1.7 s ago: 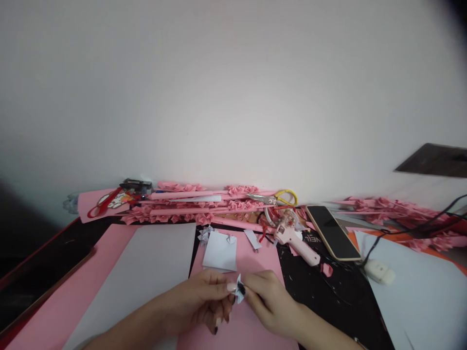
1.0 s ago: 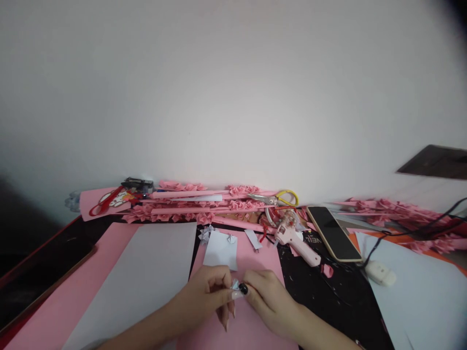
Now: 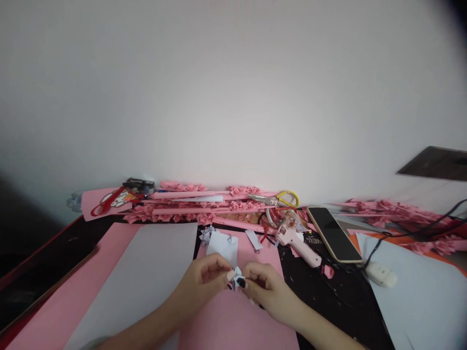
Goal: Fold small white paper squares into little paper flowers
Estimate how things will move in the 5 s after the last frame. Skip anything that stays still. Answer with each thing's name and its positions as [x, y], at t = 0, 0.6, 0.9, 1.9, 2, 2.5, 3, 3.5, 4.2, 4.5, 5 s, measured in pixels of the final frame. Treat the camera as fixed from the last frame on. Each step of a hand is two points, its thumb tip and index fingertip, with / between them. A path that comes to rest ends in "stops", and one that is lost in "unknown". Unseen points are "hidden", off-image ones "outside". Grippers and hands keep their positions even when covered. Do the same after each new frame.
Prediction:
left hand: [234, 275]/[233, 278] [235, 286]/[236, 265] [235, 289]/[241, 280] [235, 273]/[244, 271] [233, 267]/[243, 266] [234, 275]/[243, 268] [235, 278]/[243, 273] [234, 277]/[239, 281] [231, 276]/[242, 276] [233, 277]/[241, 280] [231, 276]/[238, 287]
right hand: [239, 279]/[247, 291] [243, 283]/[243, 294] [243, 282]/[242, 294] [243, 276]/[246, 292] [243, 272]/[245, 287] [245, 273]/[239, 281] [245, 279]/[243, 291] [245, 280]/[242, 286] [245, 275]/[243, 292] [246, 279]/[243, 291] [246, 279]/[242, 285]

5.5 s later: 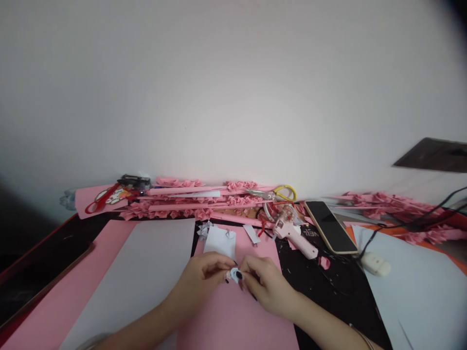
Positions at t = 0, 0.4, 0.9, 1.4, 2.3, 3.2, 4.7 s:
small folded white paper flower: [233, 274] [232, 270] [232, 270] [233, 270] [235, 270] [233, 271] [224, 255]
left hand: [233, 273]/[239, 271] [237, 279]/[238, 274] [234, 277]/[238, 271] [237, 279]/[242, 264] [237, 271]/[242, 262] [234, 270]/[239, 269] [226, 254]/[230, 251]
right hand: [244, 274]/[244, 286] [242, 273]/[245, 283] [244, 274]/[244, 283] [243, 273]/[247, 284] [244, 274]/[250, 282] [246, 271]/[241, 280] [288, 240]/[287, 221]

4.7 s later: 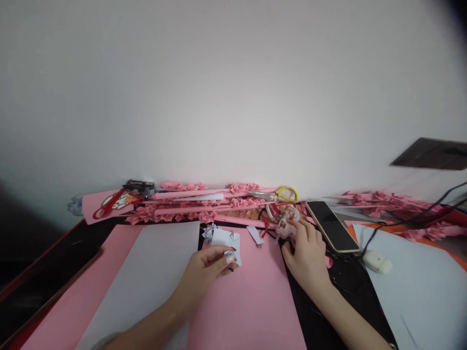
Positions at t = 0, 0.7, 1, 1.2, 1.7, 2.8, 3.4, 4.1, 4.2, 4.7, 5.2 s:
small folded white paper flower: [231, 257] [233, 258] [231, 258] [231, 258] [232, 261] [233, 261] [235, 261] [247, 280] stops
pink hot glue gun: [290, 229] [300, 224] [313, 222] [302, 236] [277, 262] [272, 269] [288, 227] [299, 240] stops
left hand: [232, 255]/[236, 253] [236, 259]/[237, 251] [236, 264]/[233, 255] [234, 263]/[231, 254] [232, 266]/[233, 258] [238, 263]/[235, 264] [239, 263]/[235, 265] [249, 285]/[250, 280] [250, 286]/[251, 281] [251, 281]/[253, 283] [247, 280]/[253, 285]
right hand: [291, 240]/[290, 222] [303, 236]/[301, 228] [305, 229]/[307, 220] [290, 246]/[287, 240] [270, 276]/[262, 272] [270, 276]/[275, 279] [298, 242]/[295, 223] [262, 292]/[253, 281] [263, 292]/[255, 284] [259, 284]/[258, 283] [257, 282]/[256, 284]

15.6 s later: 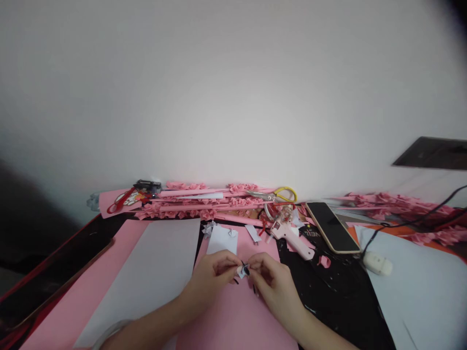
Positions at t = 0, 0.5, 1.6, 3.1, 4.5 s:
small folded white paper flower: [242, 271] [242, 270] [242, 272] [243, 271] [246, 281]
left hand: [241, 270]/[244, 269] [242, 271]/[245, 268] [239, 272]/[243, 271] [248, 279]/[244, 271] [244, 289]/[243, 286]
right hand: [251, 270]/[248, 271] [251, 268]/[247, 270] [247, 269]/[244, 267] [249, 266]/[254, 275] [249, 272]/[258, 278]

